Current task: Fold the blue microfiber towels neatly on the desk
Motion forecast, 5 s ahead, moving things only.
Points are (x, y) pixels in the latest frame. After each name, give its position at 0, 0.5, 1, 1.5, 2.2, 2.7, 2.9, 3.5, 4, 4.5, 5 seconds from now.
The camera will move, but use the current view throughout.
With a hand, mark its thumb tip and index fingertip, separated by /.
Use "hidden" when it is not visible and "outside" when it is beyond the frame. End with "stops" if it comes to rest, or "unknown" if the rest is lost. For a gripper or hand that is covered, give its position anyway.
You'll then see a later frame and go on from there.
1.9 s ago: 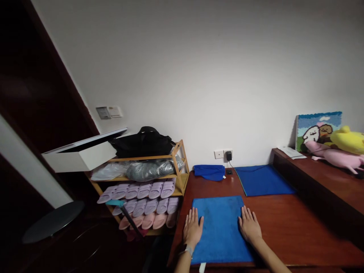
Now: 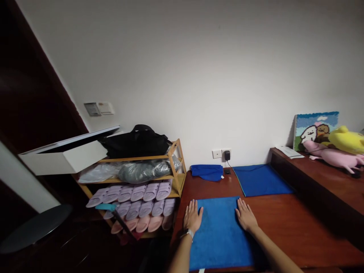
left hand: (202, 207)/(197, 200) (229, 211)/(225, 200) (201, 221)/(195, 211) (199, 222)/(194, 212) (216, 229)/(210, 217) (201, 234)/(195, 221) (202, 233)/(197, 220) (211, 247)/(209, 232) (195, 251)/(193, 235) (246, 257)/(243, 235) (194, 251)/(191, 234)
right hand: (236, 208)/(238, 199) (237, 210)/(238, 201) (237, 210)/(238, 201) (239, 223)/(241, 212) (239, 223)/(241, 211) (244, 239)/(245, 225) (245, 243)/(246, 228) (245, 243)/(245, 228) (245, 254)/(245, 238) (247, 255)/(244, 239) (245, 244)/(245, 230)

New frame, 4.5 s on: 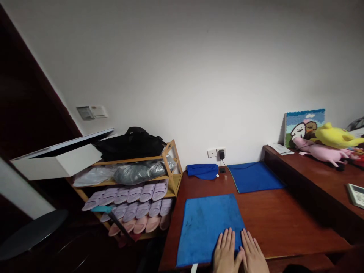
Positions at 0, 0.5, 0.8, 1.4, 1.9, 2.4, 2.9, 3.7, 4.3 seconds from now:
left hand: (239, 251)/(236, 231) (189, 248)/(186, 232) (189, 246)/(187, 232) (214, 221)/(209, 210) (197, 223)/(191, 213) (212, 216)/(209, 205) (199, 213)/(194, 205) (199, 209)/(194, 202) (206, 204)/(202, 197)
right hand: (240, 249)/(238, 234) (239, 239)/(239, 225) (232, 221)/(233, 210) (233, 222)/(235, 210) (231, 212)/(232, 203) (230, 206)/(232, 197) (231, 206)/(233, 198) (229, 203)/(231, 194) (229, 203)/(231, 194)

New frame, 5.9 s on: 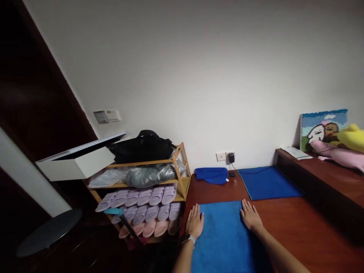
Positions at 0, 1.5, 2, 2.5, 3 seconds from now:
left hand: (202, 214)/(199, 205) (204, 221)/(201, 211) (213, 220)/(208, 209) (225, 235)/(218, 222) (207, 239)/(200, 226)
right hand: (242, 210)/(243, 202) (243, 215)/(244, 206) (245, 225)/(246, 214) (246, 226)/(247, 214) (251, 238)/(250, 224)

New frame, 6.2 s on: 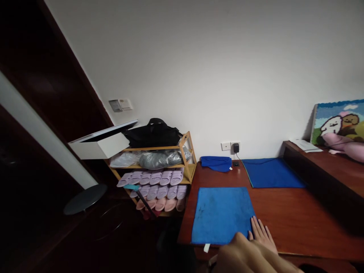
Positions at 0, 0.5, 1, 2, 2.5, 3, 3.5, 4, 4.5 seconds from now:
right hand: (250, 234)/(246, 221) (251, 234)/(250, 221) (250, 232)/(251, 218) (242, 194)/(242, 187) stops

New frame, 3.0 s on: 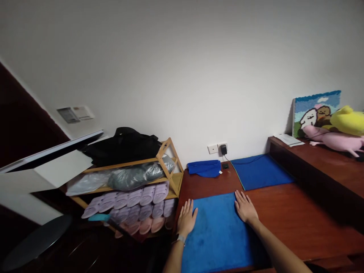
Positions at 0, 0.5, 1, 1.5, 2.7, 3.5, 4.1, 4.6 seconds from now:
left hand: (198, 208)/(194, 200) (214, 206)/(215, 197) (212, 206)/(210, 197) (200, 208)/(200, 197) (212, 208)/(210, 197) (192, 214)/(192, 204) (221, 219)/(218, 206) (195, 225)/(191, 212)

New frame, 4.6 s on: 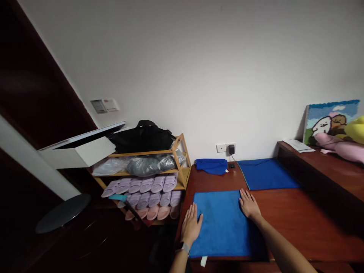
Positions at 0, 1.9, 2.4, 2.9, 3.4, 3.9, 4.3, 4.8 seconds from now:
light blue microfiber towel with white tag: (220, 222) (211, 227) (209, 231) (230, 246) (265, 172) (267, 194) (266, 194) (266, 190)
dark blue microfiber towel with green edging: (267, 174) (267, 174) (267, 174) (267, 174) (267, 174) (266, 180) (265, 185) (265, 191)
right hand: (240, 199)/(240, 190) (246, 264)/(240, 247) (248, 262)/(240, 254) (297, 229)/(282, 218) (306, 151)/(299, 149) (309, 196)/(305, 197) (283, 198)/(278, 196) (258, 194)/(258, 185)

